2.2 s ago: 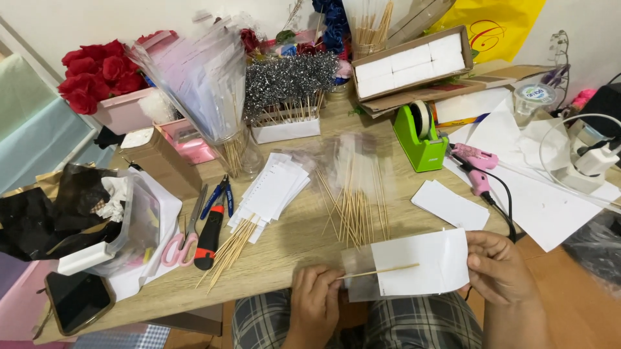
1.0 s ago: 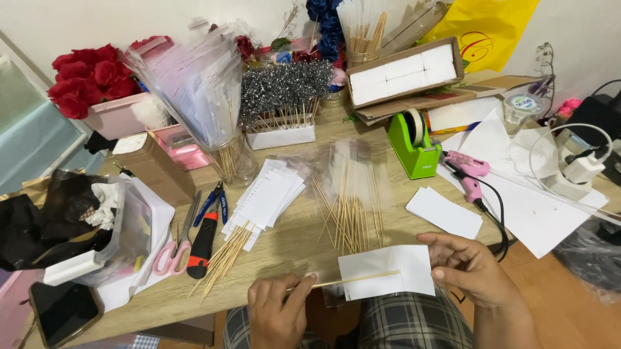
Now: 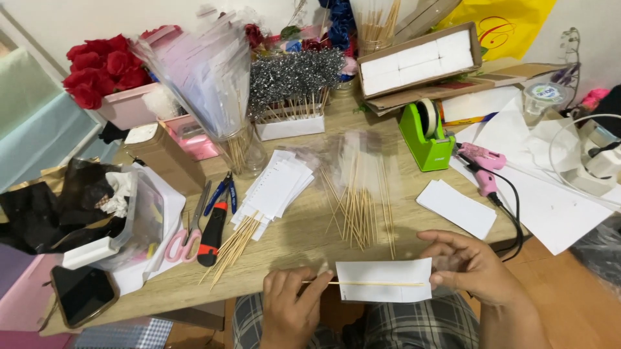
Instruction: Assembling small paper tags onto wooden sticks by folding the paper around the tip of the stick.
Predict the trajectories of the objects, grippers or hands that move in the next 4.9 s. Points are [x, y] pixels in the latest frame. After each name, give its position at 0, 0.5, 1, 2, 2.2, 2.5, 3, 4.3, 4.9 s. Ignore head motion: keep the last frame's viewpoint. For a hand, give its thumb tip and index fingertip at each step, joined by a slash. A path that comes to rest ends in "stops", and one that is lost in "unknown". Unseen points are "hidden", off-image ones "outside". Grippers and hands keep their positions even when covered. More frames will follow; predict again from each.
blank white paper card: [384, 280] [265, 196] stops
wooden stick with clear sleeve: [344, 283] [246, 235] [245, 231] [242, 234] [242, 234] [242, 234] [242, 234] hidden hidden
wooden stick with clear sleeve: [388, 210] [388, 210] [392, 196] [403, 185] [357, 212] [349, 211] [316, 249] [311, 247] [299, 253]
blank white paper card: [456, 208] [456, 208] [456, 208] [456, 208] [456, 208] [456, 208] [456, 208] [440, 207] [436, 209]
left hand: [313, 281]/[328, 272] [243, 244]/[239, 230] [255, 232]/[248, 219] [365, 253]/[367, 246] [363, 241]/[348, 216] [340, 242]/[352, 233] [313, 257]/[312, 253] [307, 258]/[306, 244] [297, 259]/[296, 244]
right hand: [432, 281]/[420, 237] [401, 229]/[400, 216] [395, 224]/[403, 234] [415, 218]/[421, 223] [372, 260]/[378, 264] [386, 246]/[393, 232] [459, 236]/[441, 197] [429, 224]/[440, 207] [434, 229]/[438, 198]

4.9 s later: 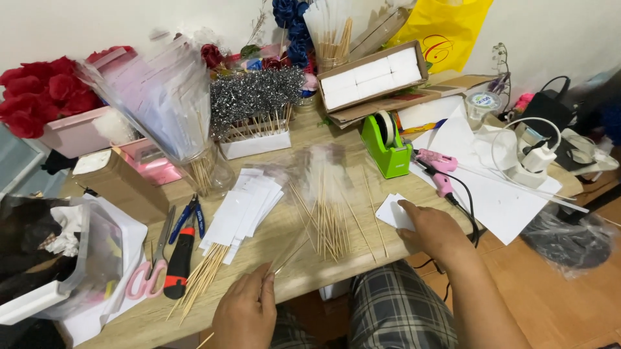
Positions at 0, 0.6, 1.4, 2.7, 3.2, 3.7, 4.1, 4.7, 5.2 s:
blank white paper card: [401, 213] [402, 209] [401, 210] [400, 210] [405, 194] [387, 206] [394, 199] [380, 196] [369, 202]
right hand: [401, 232]/[402, 202] [411, 222]/[407, 197] [412, 218]/[408, 204] [399, 224]/[408, 223] [423, 204]/[426, 201] [395, 219]/[396, 205] [401, 214]/[407, 197] [389, 211]/[394, 200] [380, 215]/[383, 203]

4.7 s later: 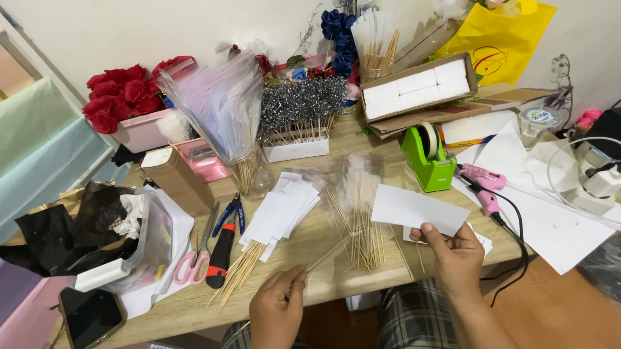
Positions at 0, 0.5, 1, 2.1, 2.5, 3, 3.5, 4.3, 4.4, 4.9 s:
blank white paper card: [419, 209] [408, 214] [402, 219] [405, 217] [404, 218] [406, 216] [401, 218] [406, 224] [407, 225] [404, 230]
left hand: [301, 280]/[306, 267] [304, 276]/[308, 266] [301, 276]/[292, 254] [300, 278]/[291, 258] [304, 276]/[296, 258] [304, 275]/[297, 259] [303, 279]/[298, 262] [303, 280]/[305, 267] [302, 278]/[304, 266] [300, 281]/[299, 266]
right hand: [427, 226]/[433, 216] [417, 230]/[422, 217] [417, 230]/[417, 216] [420, 227]/[420, 212] [419, 227]/[418, 212] [421, 225]/[419, 213] [418, 226]/[414, 215] [422, 228]/[420, 220] stops

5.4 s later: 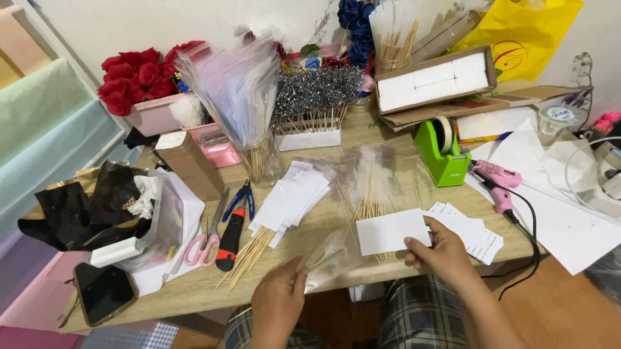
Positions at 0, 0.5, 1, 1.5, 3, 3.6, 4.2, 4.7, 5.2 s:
wooden stick with clear sleeve: [303, 274] [307, 273] [308, 273] [307, 273] [310, 274] [309, 275] [306, 271] [315, 273] [319, 274]
blank white paper card: [393, 232] [393, 238] [393, 237] [397, 240] [389, 238] [385, 241] [388, 239] [381, 245] [380, 247]
left hand: [307, 273]/[301, 257] [308, 274]/[301, 259] [310, 275]/[304, 261] [307, 274]/[305, 260] [312, 277]/[305, 262] [312, 277]/[306, 260] [308, 274]/[303, 257] [317, 276]/[312, 259] [321, 278]/[314, 259]
right hand: [406, 241]/[407, 226] [406, 244]/[405, 224] [406, 243]/[403, 222] [412, 243]/[405, 241] [409, 238]/[403, 235] [409, 241]/[403, 234] [405, 242]/[406, 245] [400, 252]/[397, 246] [416, 243]/[419, 230]

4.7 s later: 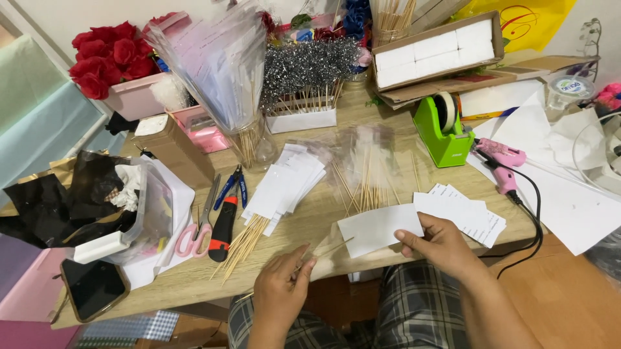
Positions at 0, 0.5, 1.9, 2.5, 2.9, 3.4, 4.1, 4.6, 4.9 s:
wooden stick with clear sleeve: [311, 260] [316, 262] [327, 267] [333, 273] [326, 266] [259, 215] [258, 212] [260, 219] [260, 219]
blank white paper card: [379, 229] [379, 232] [366, 247] [363, 249] [355, 247] [273, 187] [278, 178] [282, 183] [282, 183]
left hand: [314, 264]/[308, 246] [318, 265]/[310, 246] [330, 268]/[325, 257] [337, 270]/[334, 259] [330, 264]/[330, 257] [269, 219]/[270, 203] [288, 211]/[275, 190] [442, 266]/[431, 234] [430, 242]/[432, 240]
right hand: [399, 236]/[396, 229] [416, 226]/[419, 213] [407, 247]/[412, 235] [407, 248]/[410, 238] [409, 250]/[405, 226] [401, 224]/[402, 205] [397, 222]/[398, 208] [458, 204]/[459, 197] [458, 217]/[459, 200]

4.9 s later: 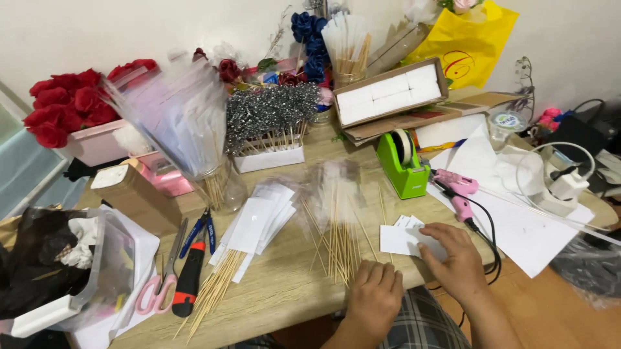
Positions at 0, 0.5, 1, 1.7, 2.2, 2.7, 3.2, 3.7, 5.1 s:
wooden stick with clear sleeve: [386, 223] [368, 238] [270, 273] [247, 302] [244, 299] [271, 282] [287, 268] [269, 276] [274, 315]
white paper card with printed text: [409, 241] [409, 238] [429, 238] [393, 226] [349, 244] [354, 244] [368, 238] stops
left hand: [396, 277]/[397, 275] [359, 261]/[369, 249] [254, 296]/[250, 277] [204, 334]/[205, 322] [209, 332]/[207, 313] [280, 288]/[259, 258] [284, 274]/[283, 265] [259, 291]/[267, 271] [270, 325]/[281, 304]
right hand: [422, 248]/[421, 231] [410, 252]/[410, 239] [448, 237]/[450, 233] [396, 239]/[418, 229] [358, 255]/[375, 223] [363, 254]/[380, 223] [376, 247]/[399, 222] [378, 243]/[401, 217] [392, 251]/[391, 239]

